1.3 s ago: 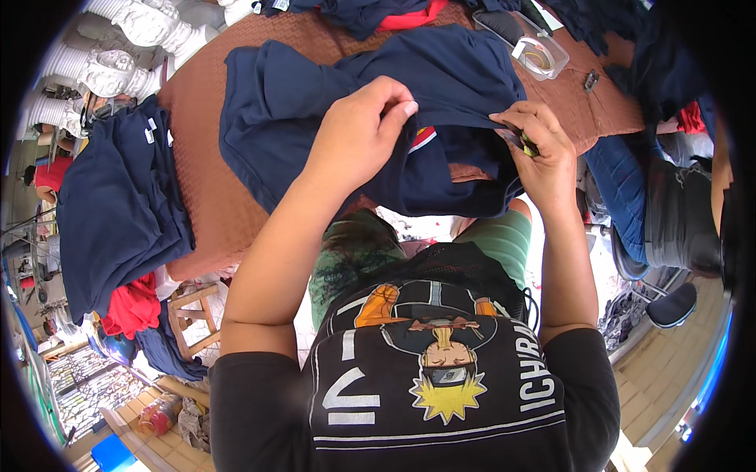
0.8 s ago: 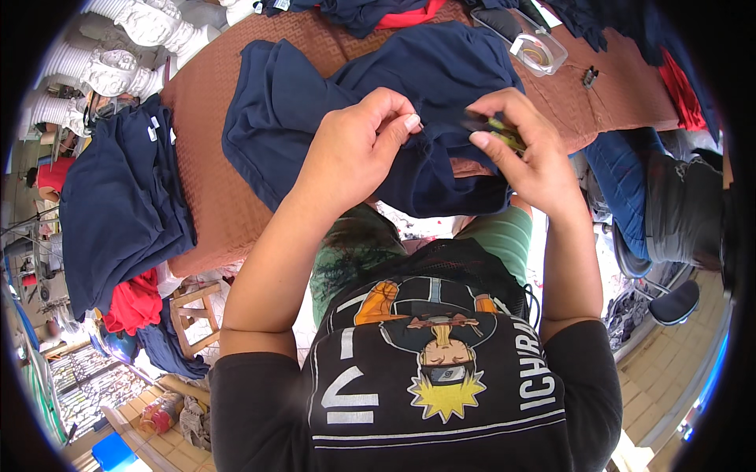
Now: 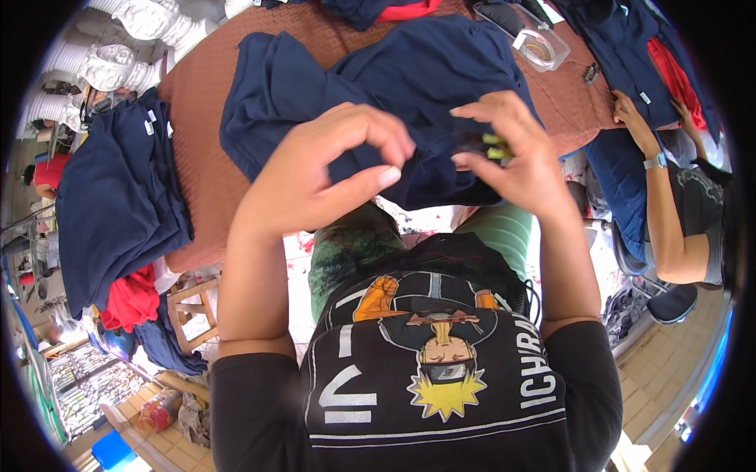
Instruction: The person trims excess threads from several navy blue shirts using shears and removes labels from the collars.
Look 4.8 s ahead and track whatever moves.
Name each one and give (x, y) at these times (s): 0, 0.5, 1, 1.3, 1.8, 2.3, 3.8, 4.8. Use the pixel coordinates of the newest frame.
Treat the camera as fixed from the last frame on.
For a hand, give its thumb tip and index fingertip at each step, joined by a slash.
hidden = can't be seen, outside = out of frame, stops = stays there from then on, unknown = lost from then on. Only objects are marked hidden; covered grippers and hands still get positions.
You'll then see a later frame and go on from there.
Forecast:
navy blue shirt: (380, 100) (386, 97) (387, 99) (387, 99) (384, 98) (374, 99) (386, 118) (368, 98)
yellow and black thread snips: (484, 146) (469, 134) (478, 135) (476, 131) (473, 141) (477, 128) (569, 118) (528, 86)
left hand: (389, 170)/(394, 163) (428, 146)/(428, 123) (417, 128)/(419, 127) (420, 137)/(418, 131) (423, 128)/(413, 119) (417, 116)/(408, 117) (364, 213)/(327, 169) (402, 142)/(412, 129)
right hand: (466, 151)/(459, 119) (435, 136)/(434, 134) (443, 137)/(436, 135) (440, 137)/(440, 139) (433, 150)/(445, 142) (462, 138)/(471, 116) (510, 132)/(522, 92) (475, 96)/(470, 83)

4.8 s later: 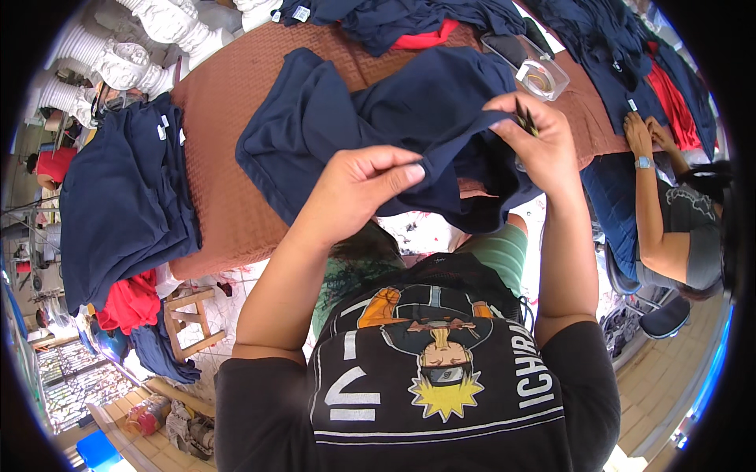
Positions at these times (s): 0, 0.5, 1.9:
navy blue shirt: (384, 127) (392, 127) (375, 113)
yellow and black thread snips: (526, 120) (483, 173) (697, 275)
left hand: (413, 169)/(421, 157) (423, 165)/(430, 146) (191, 65)/(180, 64)
right hand: (478, 129)/(474, 117) (455, 162)/(450, 148) (678, 286)/(690, 228)

